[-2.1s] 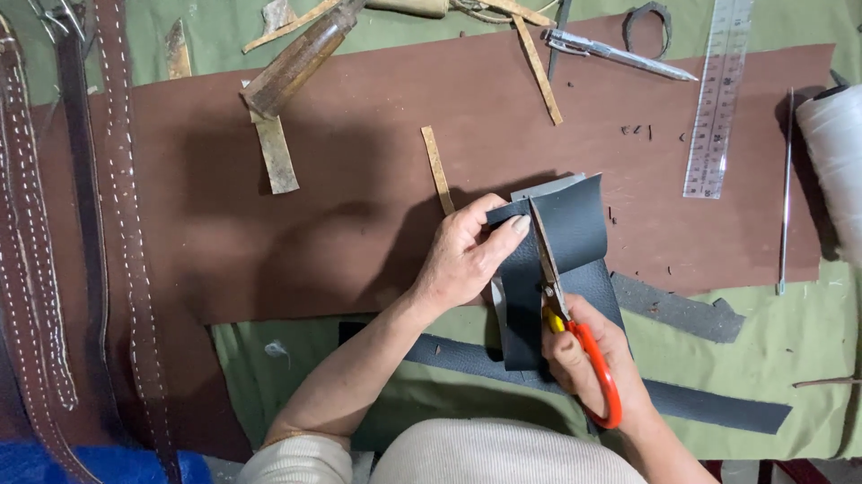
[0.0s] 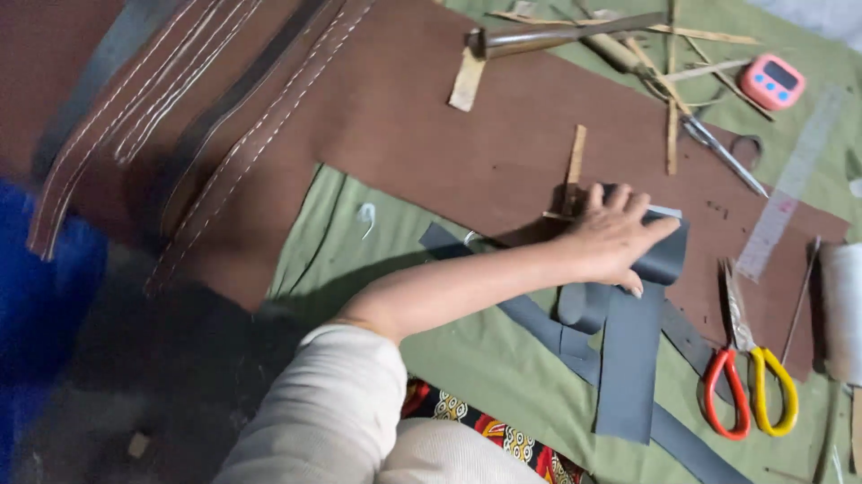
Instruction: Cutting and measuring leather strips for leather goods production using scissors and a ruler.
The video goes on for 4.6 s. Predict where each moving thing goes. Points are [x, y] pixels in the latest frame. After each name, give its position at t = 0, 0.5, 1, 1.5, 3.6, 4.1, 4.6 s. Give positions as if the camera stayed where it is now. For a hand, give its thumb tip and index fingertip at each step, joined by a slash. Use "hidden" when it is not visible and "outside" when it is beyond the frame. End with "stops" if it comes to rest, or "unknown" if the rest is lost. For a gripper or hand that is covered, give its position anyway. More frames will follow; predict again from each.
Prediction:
wide black leather piece with grey backing: [636, 309] [748, 268] [528, 173] [367, 103] stops
narrow black leather strip: [582, 307] [582, 307] [582, 307] [604, 276] [584, 344] [569, 341] [578, 360]
left hand: [641, 290]/[673, 222] [811, 138]/[783, 134] unknown

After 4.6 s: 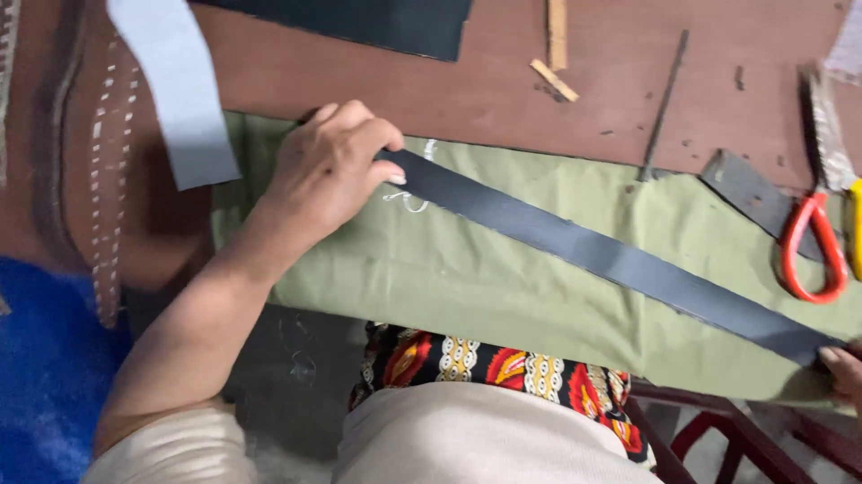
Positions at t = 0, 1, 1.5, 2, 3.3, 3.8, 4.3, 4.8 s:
narrow black leather strip: [606, 255] [600, 235] [555, 80] outside outside outside outside [684, 13]
narrow black leather strip: [606, 258] [576, 234] [546, 94] outside [570, 1] outside outside [628, 75]
left hand: [396, 177]/[391, 145] [349, 114]/[335, 87] unknown
right hand: [820, 344]/[813, 347] [821, 377]/[835, 376] [648, 336]/[659, 325] [562, 279]/[588, 293] [516, 291]/[511, 309] [503, 312]/[490, 316] [490, 303]/[492, 297] [843, 32]/outside

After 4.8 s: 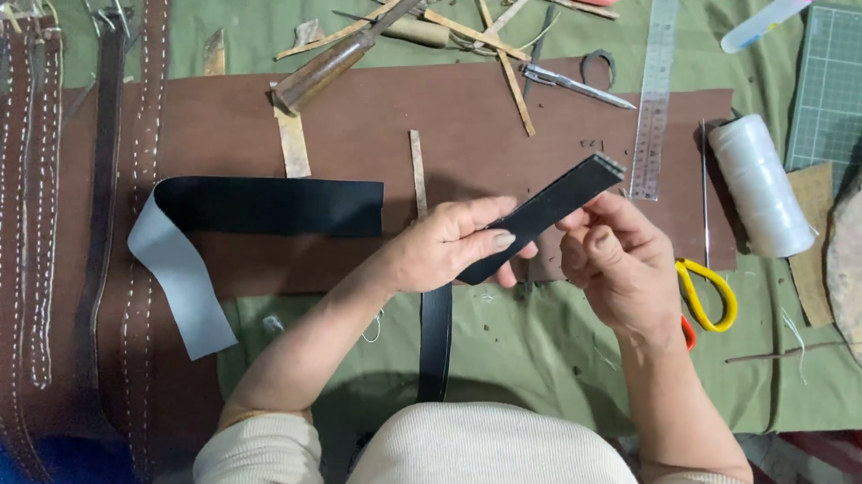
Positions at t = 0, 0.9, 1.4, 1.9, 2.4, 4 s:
narrow black leather strip: [488, 259] [451, 210] [452, 207] [454, 210] [451, 228] [535, 214]
narrow black leather strip: [488, 259] [451, 210] [452, 207] [454, 210] [451, 228] [535, 214]
left hand: [513, 237]/[538, 199] [530, 228]/[533, 215] [527, 233]/[529, 222] [536, 239]/[544, 237] [543, 276]/[545, 258] [367, 303]/[338, 322]
right hand: [591, 231]/[577, 194] [555, 243]/[563, 241] [555, 244]/[563, 242] [552, 249]/[558, 233] [605, 222]/[604, 220] [710, 127]/[712, 146]

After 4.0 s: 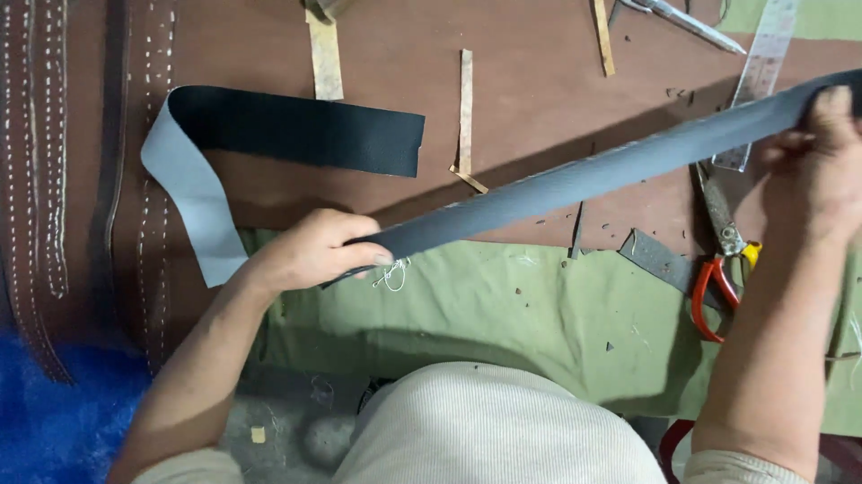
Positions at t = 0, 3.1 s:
narrow black leather strip: [593, 175] [626, 221]
narrow black leather strip: [593, 175] [599, 213]
left hand: [392, 255]/[361, 273] [524, 53]/[540, 64]
right hand: [825, 88]/[819, 113] [735, 347]/[712, 343]

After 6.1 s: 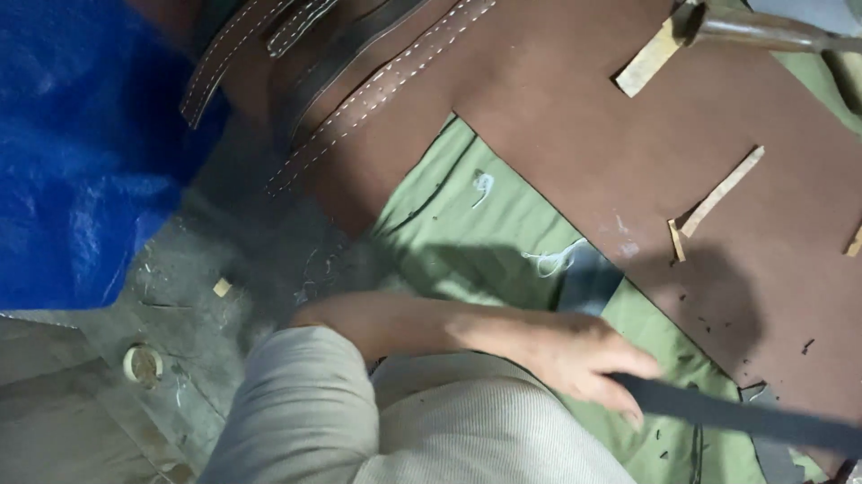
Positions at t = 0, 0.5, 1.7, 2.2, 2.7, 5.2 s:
narrow black leather strip: [727, 414] [669, 269] outside outside outside [743, 286]
narrow black leather strip: [650, 305] [668, 269] outside outside outside [743, 286]
left hand: [633, 422]/[633, 393] [454, 250]/[446, 249] [329, 138]/[334, 139] [293, 82]/[297, 90] [303, 84]/[306, 91] [674, 249]/[686, 246]

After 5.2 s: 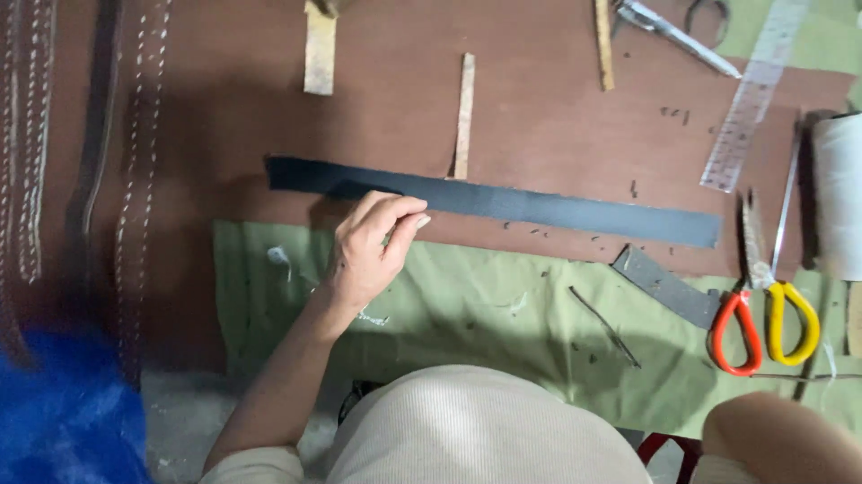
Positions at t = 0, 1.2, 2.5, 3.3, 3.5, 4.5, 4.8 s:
left hand: [421, 214]/[425, 205] [462, 213]/[463, 187] [455, 219]/[454, 186] [339, 191]/[330, 169] [306, 189]/[279, 164] [307, 190]/[287, 180] [271, 203]/[280, 203]
right hand: [742, 343]/[771, 309] [683, 239]/[688, 215] [782, 235]/[799, 220] [677, 235]/[682, 217] [684, 240]/[687, 212] [693, 236]/[699, 220] [694, 242]/[703, 226]

